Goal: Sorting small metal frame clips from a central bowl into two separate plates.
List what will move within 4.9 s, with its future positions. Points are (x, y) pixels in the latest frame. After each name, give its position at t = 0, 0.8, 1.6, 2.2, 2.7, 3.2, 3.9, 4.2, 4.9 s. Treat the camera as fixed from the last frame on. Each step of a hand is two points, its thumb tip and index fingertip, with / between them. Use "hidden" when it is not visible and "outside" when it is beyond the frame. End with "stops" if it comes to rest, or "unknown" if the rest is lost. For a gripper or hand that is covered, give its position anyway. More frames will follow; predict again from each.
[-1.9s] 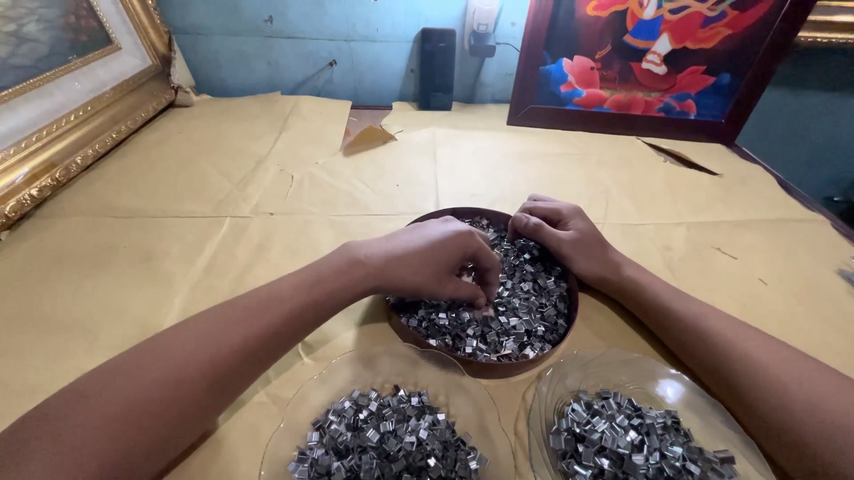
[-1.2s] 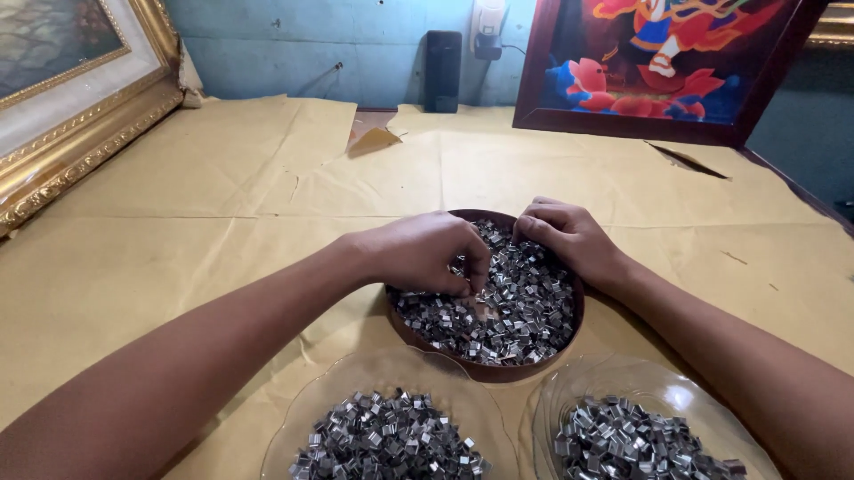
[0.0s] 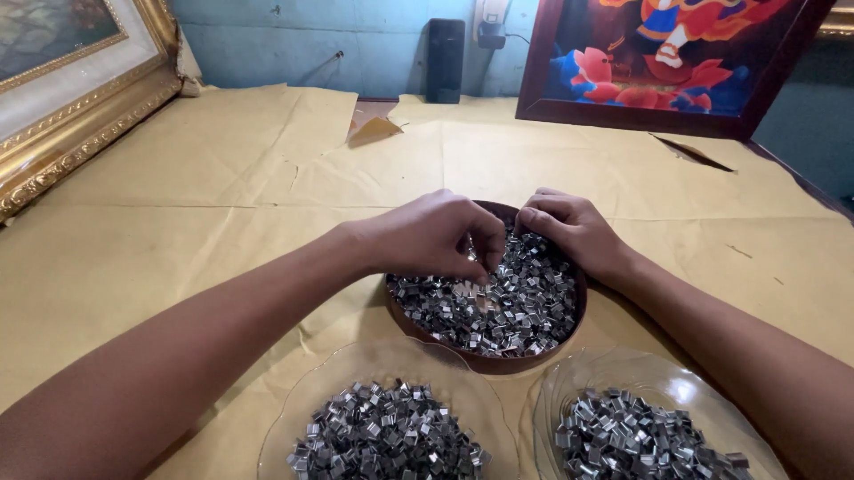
small bunch of metal frame clips: hidden hidden hidden hidden hidden (503, 271) (474, 262) (476, 275) hidden
left hand: (494, 278)/(496, 270) (479, 285)/(487, 284) (526, 286)/(535, 277) (476, 268)/(485, 264) (484, 295)/(483, 288) (520, 290)/(532, 288) (490, 294)/(498, 298) (482, 297)/(495, 302) (573, 329)/(568, 334)

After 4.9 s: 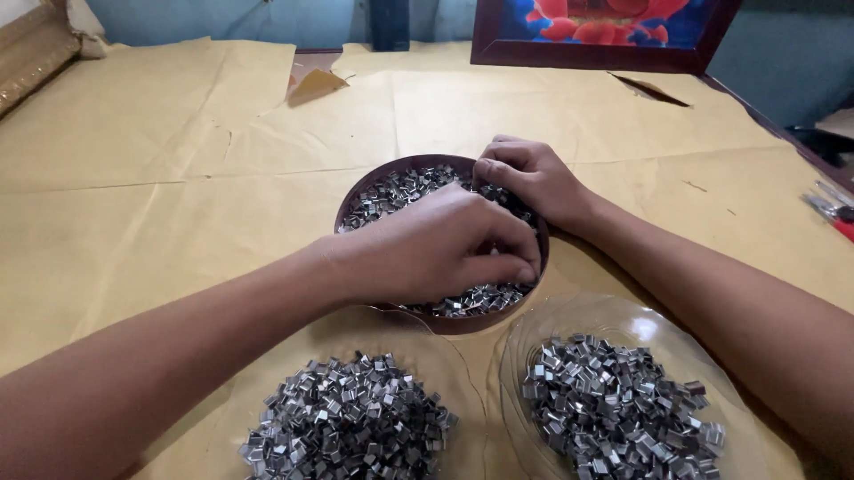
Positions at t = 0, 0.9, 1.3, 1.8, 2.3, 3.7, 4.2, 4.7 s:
left hand: (532, 276)/(527, 282) (538, 352)/(591, 324) (452, 296)/(483, 284) (472, 316)/(486, 298) (462, 284)/(473, 280) (469, 230)/(483, 215) (446, 250)/(476, 248) (444, 226)/(451, 227)

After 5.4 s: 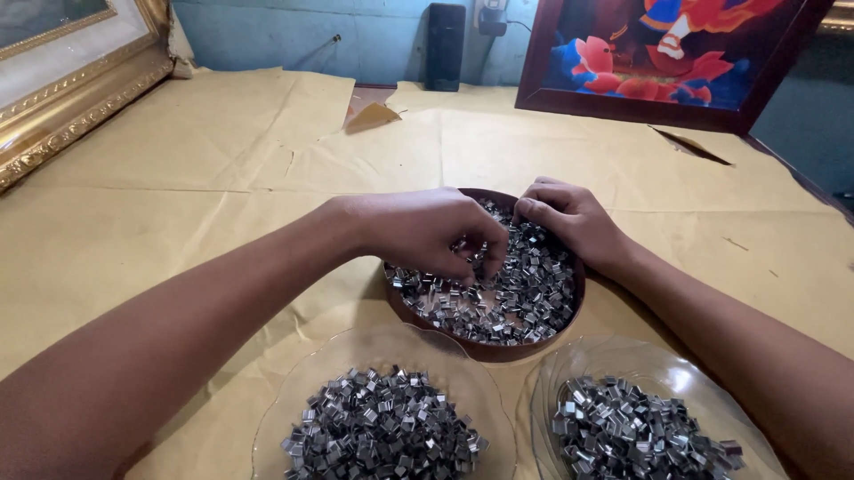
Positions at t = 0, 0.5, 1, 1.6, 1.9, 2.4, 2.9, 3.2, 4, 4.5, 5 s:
small bunch of metal frame clips: (464, 245) hidden hidden (479, 276) (489, 275) (506, 272) hidden hidden hidden hidden hidden
left hand: (473, 283)/(493, 281) (471, 278)/(485, 279) (479, 290)/(491, 292) (482, 300)/(482, 303) (470, 292)/(466, 279) (500, 276)/(509, 278) (486, 293)/(493, 292) (476, 293)/(488, 298) (480, 297)/(485, 294) (545, 307)/(584, 320) (499, 255)/(510, 260)

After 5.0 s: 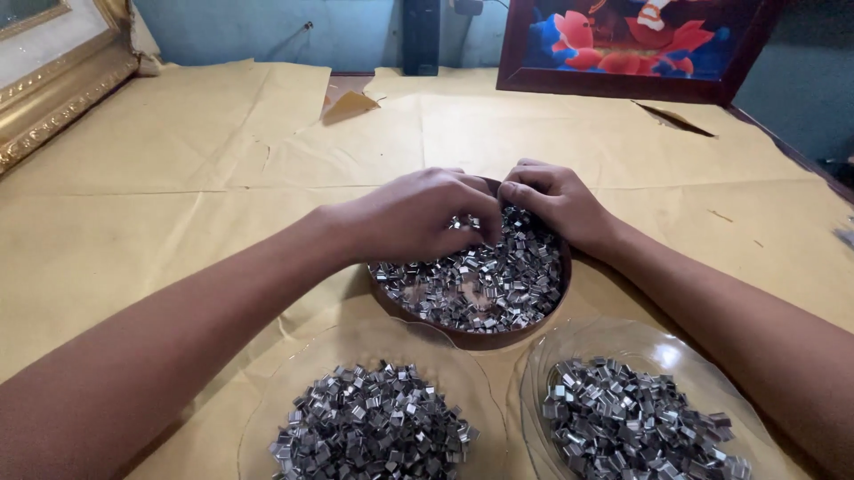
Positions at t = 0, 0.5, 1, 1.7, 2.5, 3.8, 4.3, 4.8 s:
left hand: (481, 240)/(493, 244) (489, 295)/(486, 292) (472, 281)/(481, 269) (481, 293)/(492, 291) (514, 286)/(519, 286) (578, 364)/(585, 369) (574, 395)/(587, 400) (566, 398)/(579, 397)

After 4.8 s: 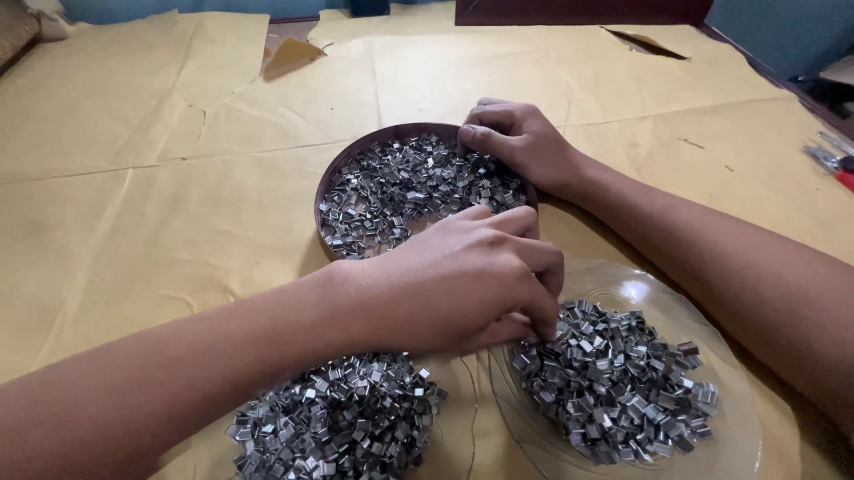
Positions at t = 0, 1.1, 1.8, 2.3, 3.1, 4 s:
small bunch of metal frame clips: hidden (532, 308) (382, 286) (386, 280) hidden hidden
left hand: (537, 343)/(550, 341) (523, 303)/(544, 310) (388, 378)/(424, 378) (389, 357)/(428, 348) (458, 251)/(501, 213) (445, 230)/(453, 227)

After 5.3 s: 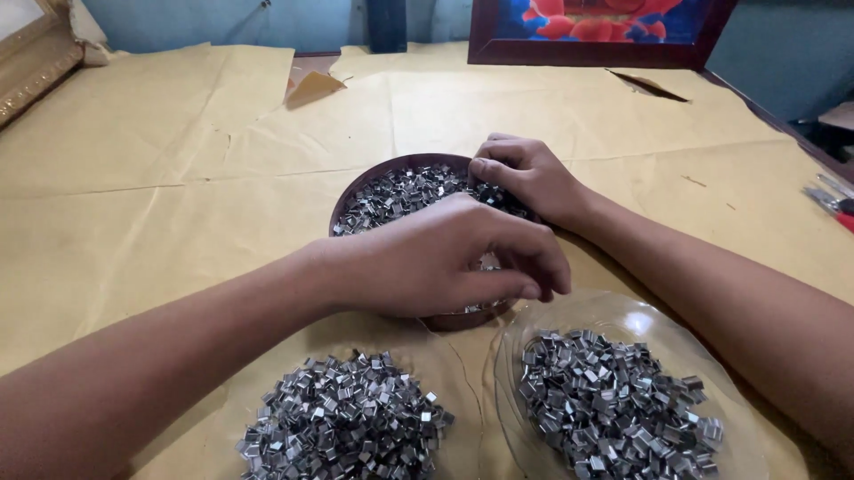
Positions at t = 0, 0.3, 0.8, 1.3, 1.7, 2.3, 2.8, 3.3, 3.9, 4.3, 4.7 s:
small bunch of metal frame clips: hidden hidden (565, 350) (532, 315) (369, 372) hidden hidden hidden hidden hidden hidden
left hand: (539, 290)/(564, 291) (515, 276)/(533, 278) (569, 356)/(556, 359) (533, 311)/(533, 313) (372, 367)/(373, 375) (339, 226)/(351, 188) stops
right hand: (473, 164)/(477, 182) (474, 163)/(477, 182) (473, 165)/(474, 183) (473, 165)/(485, 187) (466, 165)/(467, 184) (433, 246)/(440, 246) (419, 261)/(427, 254) (422, 256)/(436, 253) (425, 264)/(444, 268) (429, 263)/(440, 267) (420, 273)/(422, 272)

